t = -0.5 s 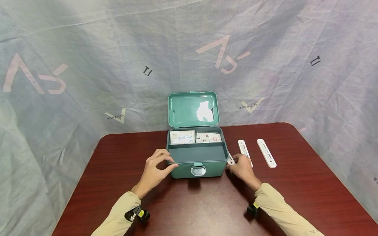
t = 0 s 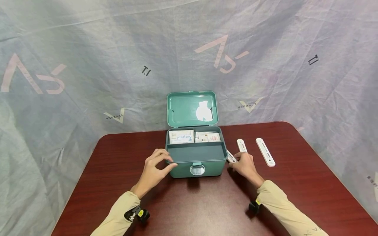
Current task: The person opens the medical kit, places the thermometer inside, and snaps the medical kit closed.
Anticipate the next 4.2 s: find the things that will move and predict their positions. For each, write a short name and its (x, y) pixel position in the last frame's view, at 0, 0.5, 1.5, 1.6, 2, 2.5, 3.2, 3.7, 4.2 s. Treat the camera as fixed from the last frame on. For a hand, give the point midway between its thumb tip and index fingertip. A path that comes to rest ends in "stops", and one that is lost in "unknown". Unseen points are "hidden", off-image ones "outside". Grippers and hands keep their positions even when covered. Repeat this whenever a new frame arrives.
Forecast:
white thermometer case: (229, 154) (231, 153) (234, 150) (234, 150) (236, 149) (237, 147) (239, 145) (240, 142) (238, 140)
right hand: (232, 162) (236, 161) (242, 157) (243, 157) (244, 158) (246, 156) (248, 154) (249, 151) (248, 150)

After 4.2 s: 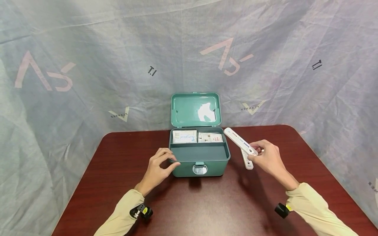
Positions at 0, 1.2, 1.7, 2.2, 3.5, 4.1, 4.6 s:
white thermometer case: (241, 142) (229, 141) (225, 141) (222, 142) (216, 142) (212, 143) (209, 145)
right hand: (251, 152) (241, 149) (238, 148) (234, 149) (229, 148) (225, 148) (223, 148)

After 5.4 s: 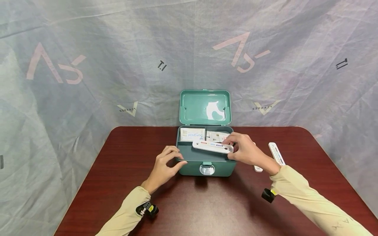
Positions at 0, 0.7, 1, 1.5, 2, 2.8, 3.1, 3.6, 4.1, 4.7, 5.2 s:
right hand: (227, 150) (225, 149) (223, 149) (222, 149) (221, 151) (221, 151) (221, 152) (221, 151) (222, 151) (229, 149) (236, 146)

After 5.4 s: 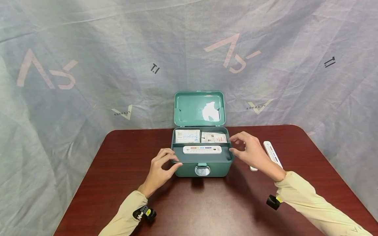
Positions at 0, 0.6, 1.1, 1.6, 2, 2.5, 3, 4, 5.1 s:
white thermometer case: (253, 167) (253, 167) (253, 167) (253, 167) (253, 167) (253, 167) (253, 167) (253, 167) (252, 155)
right hand: (232, 145) (236, 145) (238, 145) (242, 147) (244, 148) (246, 150) (249, 151) (252, 153) (253, 160)

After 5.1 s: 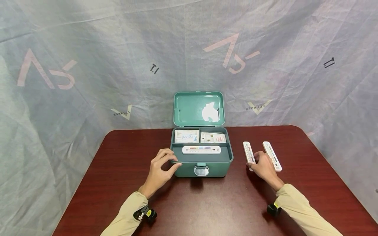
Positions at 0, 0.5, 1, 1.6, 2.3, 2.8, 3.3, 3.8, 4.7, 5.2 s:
white thermometer case: (250, 156) (248, 155) (248, 154) (248, 153) (247, 151) (246, 150) (245, 147) (244, 145) (242, 144) (238, 144)
right hand: (252, 161) (253, 162) (254, 162) (253, 160) (253, 158) (252, 156) (252, 154) (251, 153) (249, 152) (245, 152)

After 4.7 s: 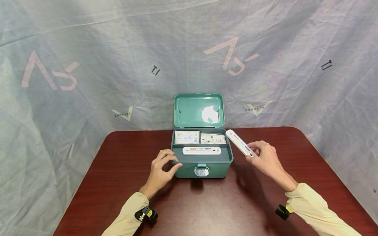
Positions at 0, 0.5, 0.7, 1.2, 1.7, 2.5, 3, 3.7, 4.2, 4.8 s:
white thermometer case: (242, 144) (238, 144) (236, 145) (232, 145) (227, 145) (220, 146) (215, 147) (209, 150) (205, 152) (203, 155)
right hand: (248, 152) (245, 152) (244, 152) (240, 153) (236, 152) (229, 150) (225, 151) (220, 153) (217, 154) (215, 154)

